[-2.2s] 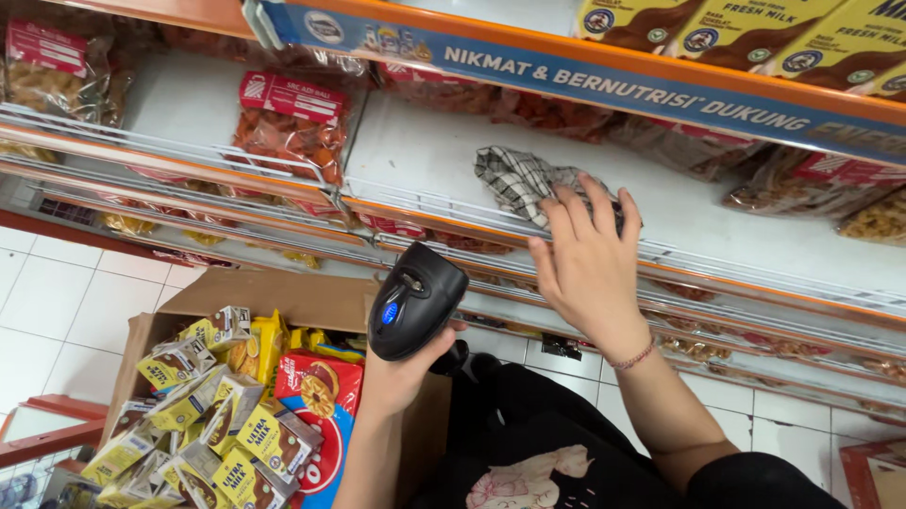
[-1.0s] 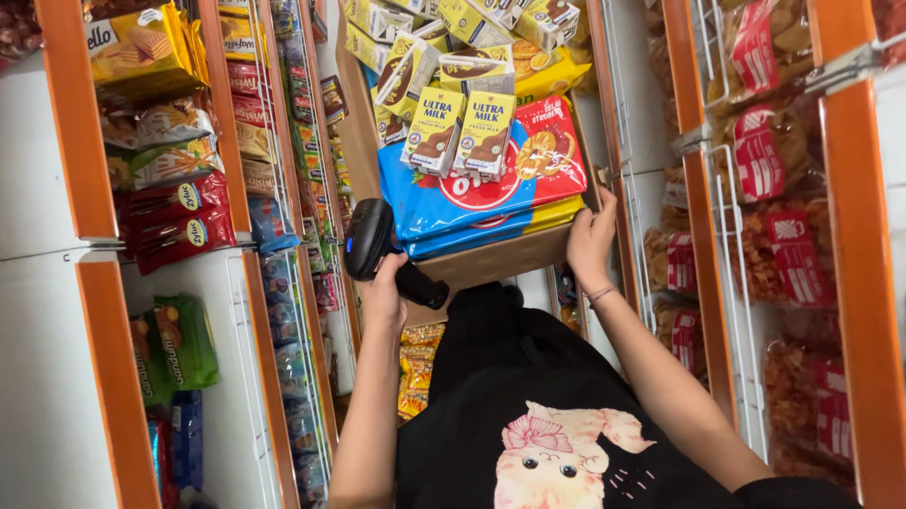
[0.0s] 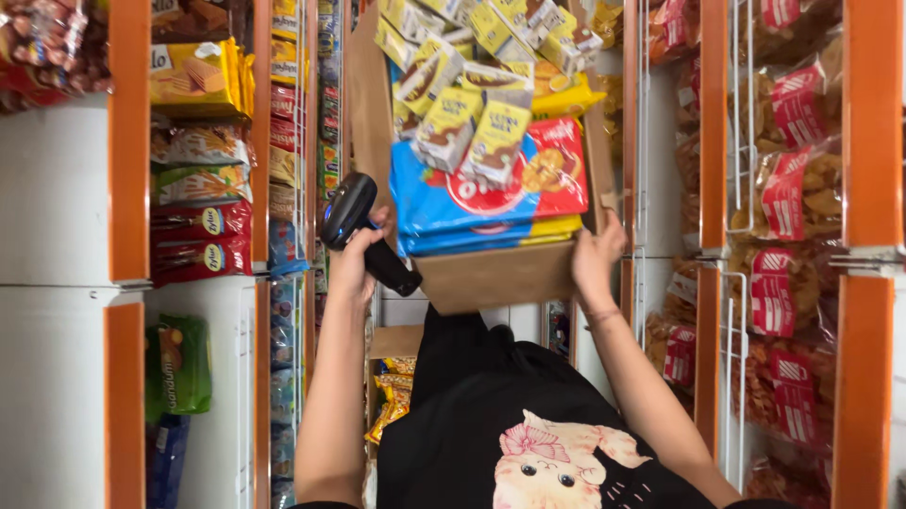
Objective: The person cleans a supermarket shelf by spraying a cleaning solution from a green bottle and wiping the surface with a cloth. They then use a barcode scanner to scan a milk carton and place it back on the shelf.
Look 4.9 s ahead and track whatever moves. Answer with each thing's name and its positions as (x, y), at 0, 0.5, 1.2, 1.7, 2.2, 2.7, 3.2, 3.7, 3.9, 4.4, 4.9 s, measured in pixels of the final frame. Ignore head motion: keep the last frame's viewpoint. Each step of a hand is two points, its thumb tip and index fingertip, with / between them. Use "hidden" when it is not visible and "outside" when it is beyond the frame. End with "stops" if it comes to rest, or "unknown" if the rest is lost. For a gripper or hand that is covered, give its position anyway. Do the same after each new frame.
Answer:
black barcode scanner: (350, 213) (377, 214) (638, 395) outside outside hidden hidden hidden hidden hidden hidden
cardboard box of groceries: (484, 153) (529, 183) stops
yellow Ultra Milk carton: (497, 140) (541, 194) (819, 348) outside outside hidden hidden hidden hidden hidden hidden
left hand: (380, 233)/(376, 211) (416, 249)/(410, 213) (634, 459)/(643, 386) outside outside unknown
right hand: (588, 229)/(615, 207) (524, 228)/(575, 160) (879, 396)/(860, 275) outside outside unknown

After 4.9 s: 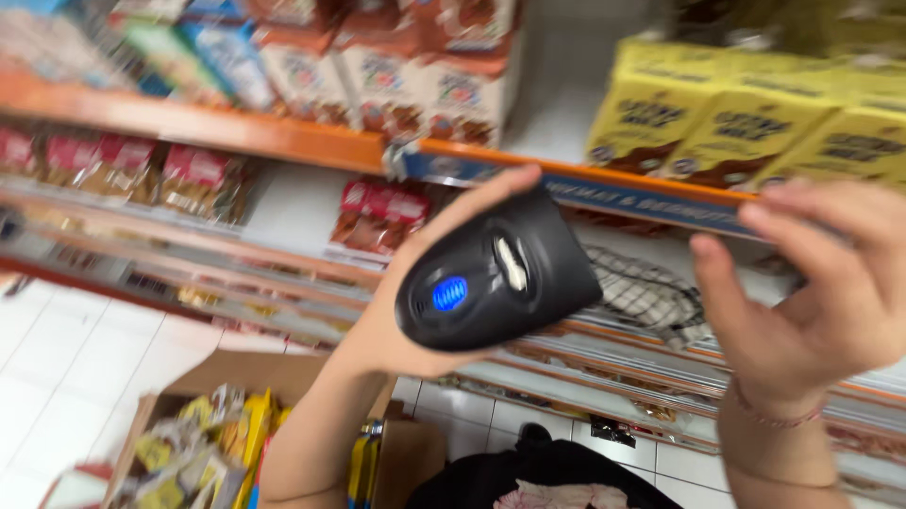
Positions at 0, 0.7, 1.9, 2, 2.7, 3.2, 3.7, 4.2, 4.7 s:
black barcode scanner: (495, 274) outside outside outside outside (372, 491) (400, 496) (377, 503) (304, 457)
yellow Ultra Milk carton: outside outside (222, 456) (227, 449) (358, 390) (390, 381) (405, 355) (394, 381) (335, 392)
left hand: (507, 345)/(510, 181) outside outside outside outside/(336, 496) outside/(393, 497) outside/(404, 478) outside/(388, 475) (334, 475)/(338, 403)
right hand: (694, 236)/(740, 214) (264, 427)/(244, 415) (232, 477)/(224, 445) (239, 462)/(227, 440) (379, 391)/(338, 368) (400, 352)/(381, 314) (444, 322)/(392, 311) (421, 362)/(394, 325) (375, 418)/(372, 340)

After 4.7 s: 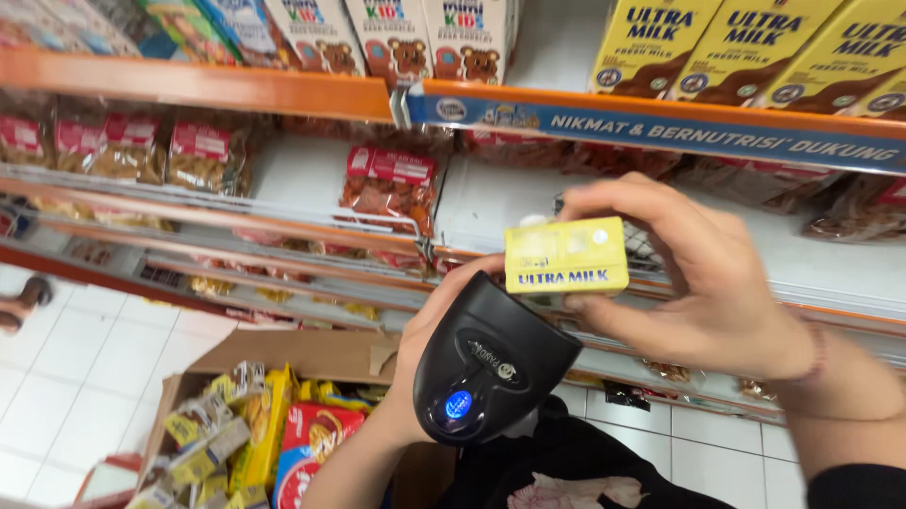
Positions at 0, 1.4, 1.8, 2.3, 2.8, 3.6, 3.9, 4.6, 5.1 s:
black barcode scanner: (490, 359) (416, 248) (426, 249) (435, 261) (540, 303) outside outside outside (643, 444)
yellow Ultra Milk carton: (565, 260) (542, 37) (548, 41) (573, 8) (573, 8) hidden hidden hidden hidden
olive green cloth: hidden hidden hidden hidden outside outside outside outside (757, 357)
left hand: (524, 375)/(517, 301) (461, 276)/(438, 230) (471, 279)/(450, 234) (486, 294)/(469, 231) (601, 344)/(607, 273) outside outside outside (721, 488)/(682, 390)
right hand: (579, 303)/(581, 211) (581, 94)/(603, 6) (586, 93)/(608, 5) (595, 95)/(619, 20) (737, 277)/(781, 244) outside outside outside (753, 387)/(806, 327)

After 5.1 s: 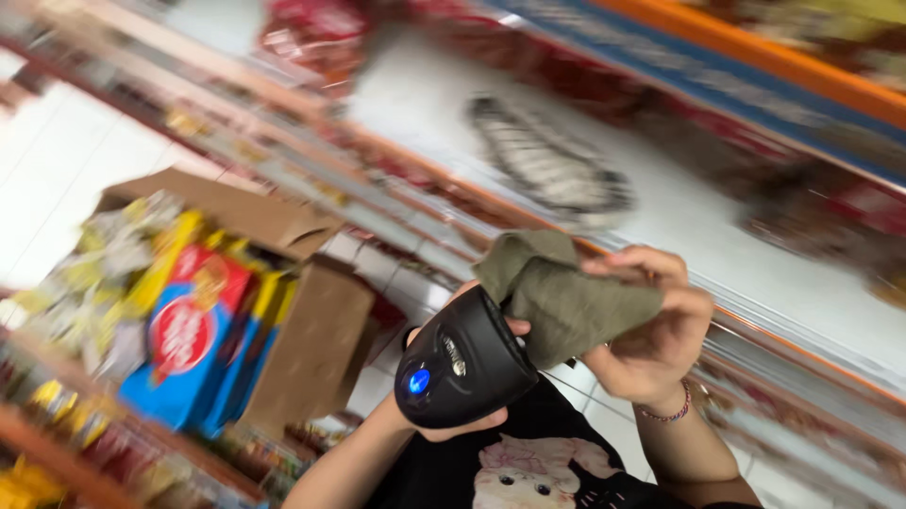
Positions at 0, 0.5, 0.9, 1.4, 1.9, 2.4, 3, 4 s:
black barcode scanner: (460, 359) (88, 387) (83, 346) (42, 353) outside stops
yellow Ultra Milk carton: (125, 344) (125, 344) (125, 344) (125, 344) (147, 338) (166, 332) (53, 346) (157, 272)
olive green cloth: (563, 294) (244, 280) (203, 270) (113, 288) (6, 390) (51, 417) outside outside
left hand: (505, 414)/(503, 315) (262, 390)/(237, 335) (216, 350)/(157, 317) (195, 344)/(141, 320) (62, 387)/(87, 357) (91, 413)/(79, 402) (34, 370)/outside (113, 328)/(62, 291)
right hand: (573, 336)/(638, 290) (290, 292)/(287, 261) (249, 268)/(245, 240) (185, 304)/(184, 257) (101, 395)/(66, 373) (152, 348)/(165, 294) (23, 349)/(43, 306) (123, 268)/(136, 249)

